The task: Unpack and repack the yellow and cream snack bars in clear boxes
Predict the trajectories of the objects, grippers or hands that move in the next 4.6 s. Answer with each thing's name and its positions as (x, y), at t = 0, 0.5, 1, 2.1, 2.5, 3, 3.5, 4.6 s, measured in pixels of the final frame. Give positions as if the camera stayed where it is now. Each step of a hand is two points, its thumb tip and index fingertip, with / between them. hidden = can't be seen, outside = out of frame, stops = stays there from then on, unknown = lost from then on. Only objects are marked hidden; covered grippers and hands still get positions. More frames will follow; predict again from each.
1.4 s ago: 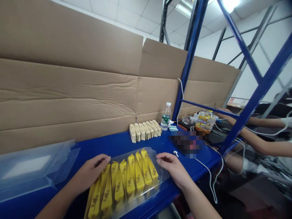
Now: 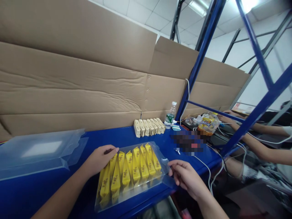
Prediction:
bunch of three yellow snack bars: (147, 161) (147, 161) (147, 161) (147, 161) (147, 161) (147, 161) (147, 161) (144, 168)
right hand: (168, 164)/(166, 166) (155, 154)/(157, 151) (151, 159)/(149, 163) (152, 151)/(153, 143) (149, 152)/(148, 138) (146, 152)/(144, 140) (153, 155)/(156, 161) (136, 161)/(135, 163)

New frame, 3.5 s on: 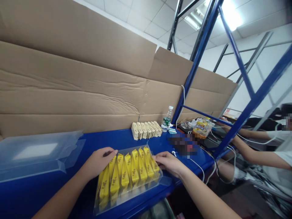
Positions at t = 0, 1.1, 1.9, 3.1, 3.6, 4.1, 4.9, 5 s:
clear plastic box: (128, 177) (128, 180) (109, 193) (101, 184) (109, 165) stops
bunch of three yellow snack bars: (145, 164) (142, 170) (127, 177) (147, 147) (132, 137) (133, 138) (130, 133) (127, 134)
left hand: (119, 150)/(116, 158) (118, 151)/(115, 159) (118, 158)/(115, 157) (93, 171)/(94, 158) (140, 132)/(133, 130) (136, 134)/(132, 127) unknown
right hand: (152, 157)/(154, 163) (135, 163)/(133, 165) (121, 176)/(115, 174) (139, 146)/(139, 139) (124, 138)/(131, 127) (128, 140)/(136, 124) (132, 142)/(132, 141) (133, 141)/(132, 141)

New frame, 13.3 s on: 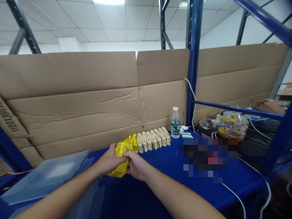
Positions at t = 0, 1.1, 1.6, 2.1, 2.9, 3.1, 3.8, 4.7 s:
clear plastic box: (78, 206) (78, 206) (78, 206) (78, 206) (78, 206) outside (131, 206) hidden
bunch of three yellow snack bars: (120, 159) (119, 149) (121, 147) (120, 147) stops
pair of yellow snack bars: outside outside outside outside outside hidden outside (88, 192)
left hand: (125, 156)/(120, 146) (124, 140)/(121, 143) (123, 148)/(121, 137) (122, 155)/(115, 134) outside outside outside/(92, 208) unknown
right hand: (122, 154)/(120, 149) (115, 183)/(113, 173) (118, 182)/(114, 177) (117, 181)/(114, 179) (105, 213)/(93, 210) outside/(83, 216) outside/(121, 175) (122, 206)/(113, 167)

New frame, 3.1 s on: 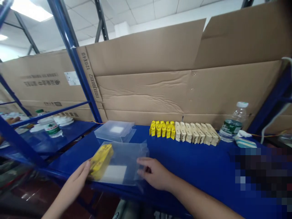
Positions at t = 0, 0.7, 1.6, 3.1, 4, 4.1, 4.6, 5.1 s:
clear plastic box: (118, 163) (165, 176) hidden (176, 168) (109, 119) (107, 118) (108, 128) (108, 128)
pair of yellow snack bars: (100, 161) (125, 175) (156, 151) (156, 146) (167, 142) (167, 142) (167, 146) (174, 144)
left hand: (91, 160)/(95, 159) (136, 173)/(138, 161) unknown
right hand: (138, 172)/(133, 163) (157, 183)/(159, 150) (163, 173)/(155, 141) (160, 168)/(160, 148) (167, 154)/(170, 138) (166, 154)/(170, 138) (166, 159)/(167, 142) (168, 160)/(169, 141)

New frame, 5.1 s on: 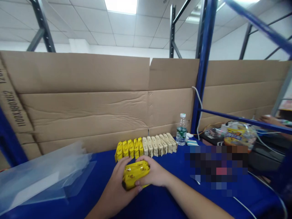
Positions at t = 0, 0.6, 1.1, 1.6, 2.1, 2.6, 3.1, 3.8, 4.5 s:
pair of yellow snack bars: (136, 174) (133, 177) (117, 158) (105, 158) (108, 159) (112, 153) stops
left hand: (138, 184)/(132, 159) (132, 185)/(132, 170) (117, 164)/(112, 155) (107, 162)/(102, 160) (112, 168)/(107, 156) (118, 158)/(110, 151) (118, 157)/(110, 149) (114, 159)/(110, 148) (99, 157)/(92, 149)
right hand: (137, 190)/(137, 163) (139, 195)/(134, 166) (140, 181)/(139, 154) (141, 181)/(136, 162) (141, 181)/(136, 165) (141, 182)/(135, 166) (150, 153)/(149, 154) (148, 152)/(159, 158) (146, 155)/(156, 159)

